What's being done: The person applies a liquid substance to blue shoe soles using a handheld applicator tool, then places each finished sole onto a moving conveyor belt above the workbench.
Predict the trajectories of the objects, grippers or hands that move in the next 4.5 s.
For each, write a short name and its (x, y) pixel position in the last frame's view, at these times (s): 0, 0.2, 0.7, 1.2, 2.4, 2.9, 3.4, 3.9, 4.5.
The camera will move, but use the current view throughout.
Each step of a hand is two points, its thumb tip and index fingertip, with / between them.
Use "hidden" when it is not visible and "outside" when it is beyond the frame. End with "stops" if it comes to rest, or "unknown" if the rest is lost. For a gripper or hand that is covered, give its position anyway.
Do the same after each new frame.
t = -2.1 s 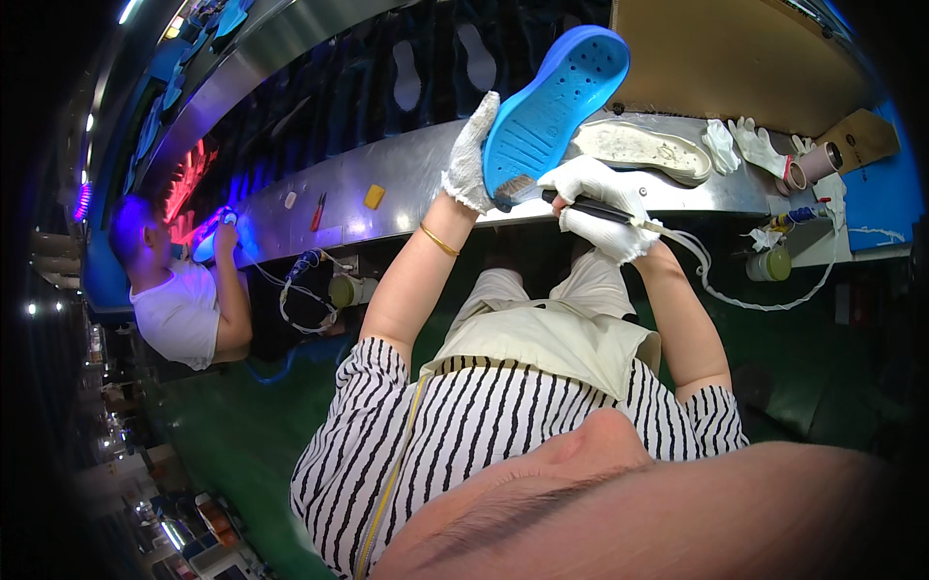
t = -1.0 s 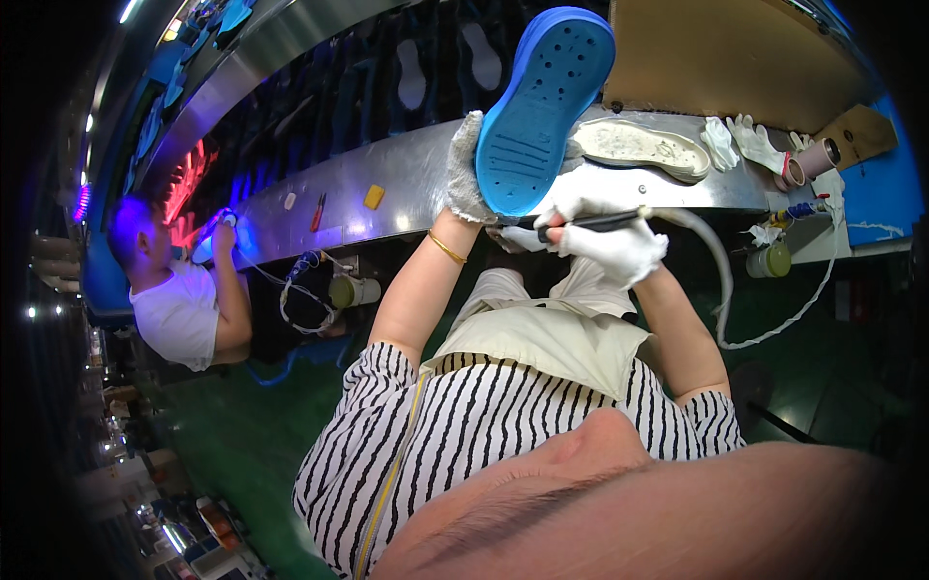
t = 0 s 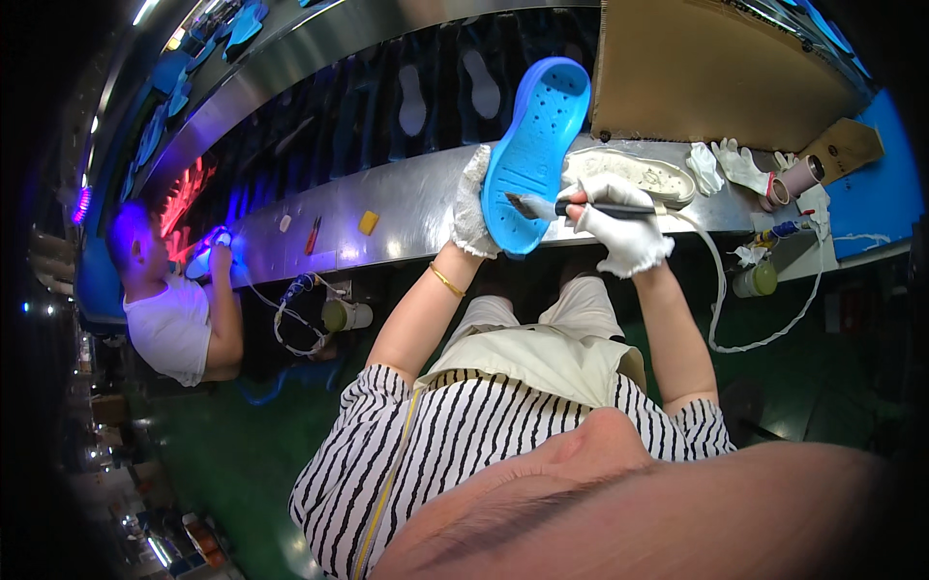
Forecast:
glue applicator brush with hose: (588, 210) (630, 142) (604, 228) (656, 198) (632, 204) (618, 198) (589, 222) (544, 211) (537, 239)
blue shoe sole: (534, 154) (543, 172) (529, 142) outside outside stops
blue shoe sole: hidden hidden hidden outside outside (361, 159) (469, 274) (501, 258) (485, 255)
left hand: (473, 146)/(541, 142) (493, 151)/(555, 158) (480, 121)/(527, 128) outside outside (244, 81)/(276, 106) (402, 219)/(498, 208) (432, 213)/(495, 188) (424, 210)/(488, 195)
right hand: (573, 215)/(574, 205) (618, 145)/(622, 134) (589, 228)/(590, 221) (642, 209)/(654, 203) (618, 213)/(628, 198) (603, 205)/(611, 193) (571, 226)/(577, 211) (517, 214)/(522, 198) (514, 248)/(514, 231)

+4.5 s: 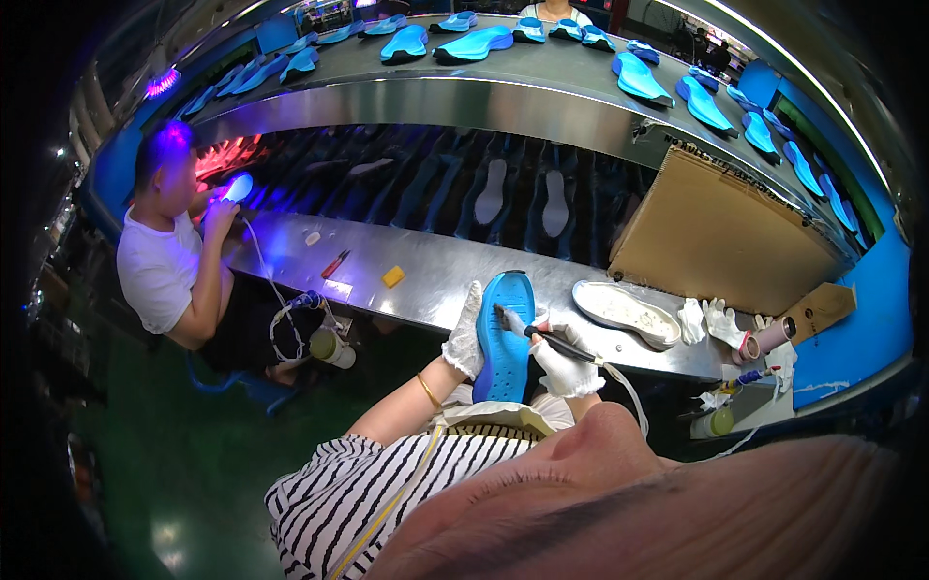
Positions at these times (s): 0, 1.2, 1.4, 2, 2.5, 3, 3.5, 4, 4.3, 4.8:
glue applicator brush with hose: (552, 339) (566, 338) (577, 332) (573, 324) (583, 324) (602, 311) (583, 306) (558, 338) (557, 338) (566, 343)
blue shoe sole: (504, 339) (508, 252) (508, 244) (557, 265) (546, 272) (506, 224) (540, 323) (527, 296) (522, 280) (549, 265)
left hand: (468, 283)/(518, 292) (455, 245)/(542, 240) (450, 235)/(543, 227) (551, 237)/(567, 249) (566, 233)/(565, 249) (444, 183)/(513, 187) (523, 285)/(553, 290) (498, 261)/(542, 272) (490, 244)/(535, 255) (495, 257)/(550, 263)
right hand: (531, 341)/(535, 327) (548, 338)/(554, 335) (563, 327)/(569, 319) (563, 332)/(568, 325) (571, 332)/(575, 324) (595, 318)/(601, 307) (569, 312)/(579, 298) (542, 344)/(544, 326) (542, 343)/(546, 331) (551, 346)/(556, 338)

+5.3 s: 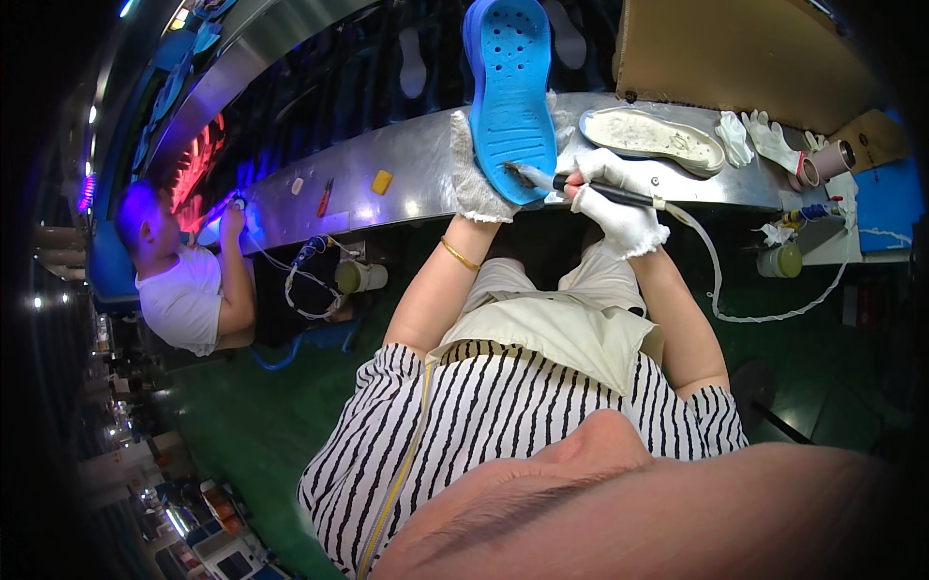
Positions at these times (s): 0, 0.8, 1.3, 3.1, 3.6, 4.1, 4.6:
glue applicator brush with hose: (586, 187) (587, 189) (610, 186) (681, 157) (667, 141) (675, 134) (679, 144)
blue shoe sole: (512, 99) (540, 98) (579, 137) outside stops
left hand: (445, 115)/(519, 91) (469, 89)/(530, 94) (544, 88)/(575, 117) outside outside outside outside
right hand: (567, 200)/(569, 190) (582, 204)/(583, 191) (591, 205)/(589, 189) (669, 168)/(686, 156) (657, 148)/(663, 136) (662, 132)/(664, 122) (667, 140)/(670, 130)

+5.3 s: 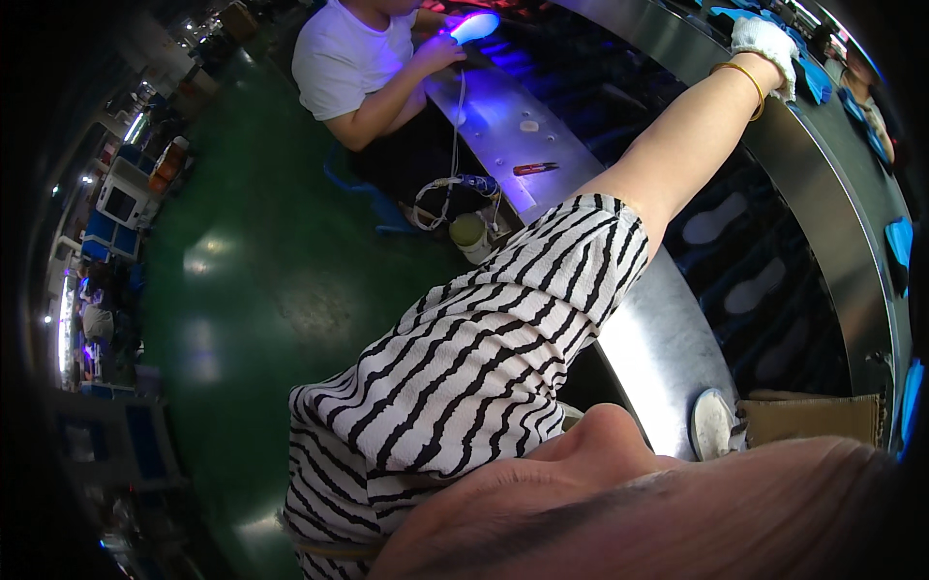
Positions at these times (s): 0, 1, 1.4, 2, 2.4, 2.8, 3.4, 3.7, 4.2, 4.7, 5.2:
glue applicator brush with hose: hidden (734, 452) (729, 460) (673, 449) (657, 427) (632, 434) (633, 462) (644, 453) (636, 447) (668, 446) (663, 456)
blue shoe sole: (755, 23) (740, 555) (589, 410) (622, 409) (621, 417) (619, 405) (605, 413) (649, 382) (682, 348) (705, 351) (707, 394)
left hand: (776, 82)/(785, 60) (716, 63)/(750, 113) (638, 308)/(670, 365) (631, 318)/(671, 359) (633, 349)/(662, 365) (638, 333)/(662, 362) (622, 376)/(638, 404) (637, 336)/(673, 384) (627, 269)/(714, 322) (666, 300)/(730, 341) (735, 376)/(726, 376)
right hand: (731, 450)/(739, 448) (731, 443)/(740, 439) (734, 445)/(740, 441) (664, 438)/(680, 438) (646, 417)/(663, 417) (623, 425)/(641, 420) (621, 454)/(631, 453) (629, 443)/(642, 441) (620, 436)/(633, 431) (660, 448)/(674, 447) (649, 457)/(660, 446)

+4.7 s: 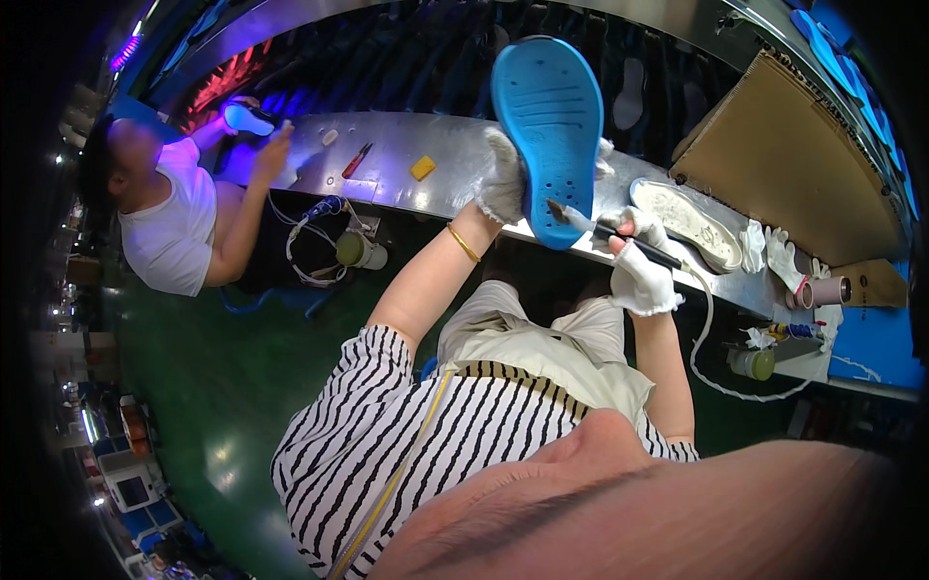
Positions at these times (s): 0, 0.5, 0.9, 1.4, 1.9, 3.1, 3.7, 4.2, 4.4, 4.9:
glue applicator brush with hose: (618, 238) (624, 249) (634, 242) (664, 240) (658, 254) (649, 242) (723, 235) (710, 225) (746, 205) (767, 208)
blue shoe sole: (552, 139) (608, 174) (603, 186) (593, 165) (568, 222) (593, 181) (679, 133) (701, 91) (720, 79) (765, 111)
left hand: (482, 136)/(584, 124) (601, 134)/(618, 154) (627, 137)/(628, 162) (599, 114)/(604, 139) (547, 201)/(584, 199) (553, 131)/(607, 147) (614, 102)/(680, 139) (641, 60)/(711, 100) (655, 39)/(726, 87) (719, 43)/(766, 110)
right hand: (613, 246)/(624, 235) (614, 261)/(612, 244) (619, 255)/(622, 243) (650, 251)/(652, 240) (644, 253)/(652, 243) (635, 243)/(642, 236) (709, 225)/(717, 223) (695, 228)/(704, 222) (732, 205)/(738, 196) (749, 219)/(765, 206)

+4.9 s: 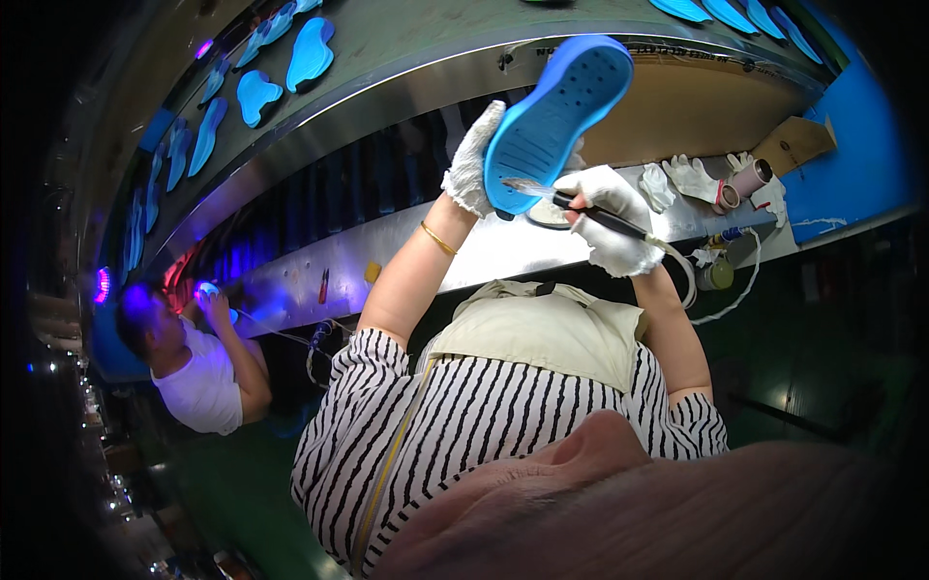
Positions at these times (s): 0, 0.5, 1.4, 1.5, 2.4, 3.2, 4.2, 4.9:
glue applicator brush with hose: (584, 206) (600, 210) (638, 186) (633, 187) (641, 210) (563, 202) (610, 203) (600, 205)
blue shoe sole: (555, 125) (577, 170) (562, 180) (558, 178) outside stops
left hand: (493, 100)/(561, 116) (555, 124)/(577, 154) (524, 143)/(569, 167) (516, 140)/(559, 159) (497, 17)/outside (320, 86)/(319, 61) (337, 85)/(320, 69) (333, 75)/(320, 66)
right hand: (574, 222)/(578, 208) (587, 224)/(588, 213) (631, 187)/(636, 176) (618, 195)/(623, 181) (636, 220)/(644, 211) (549, 211)/(556, 196) (599, 209)/(607, 198) (592, 213)/(597, 204)

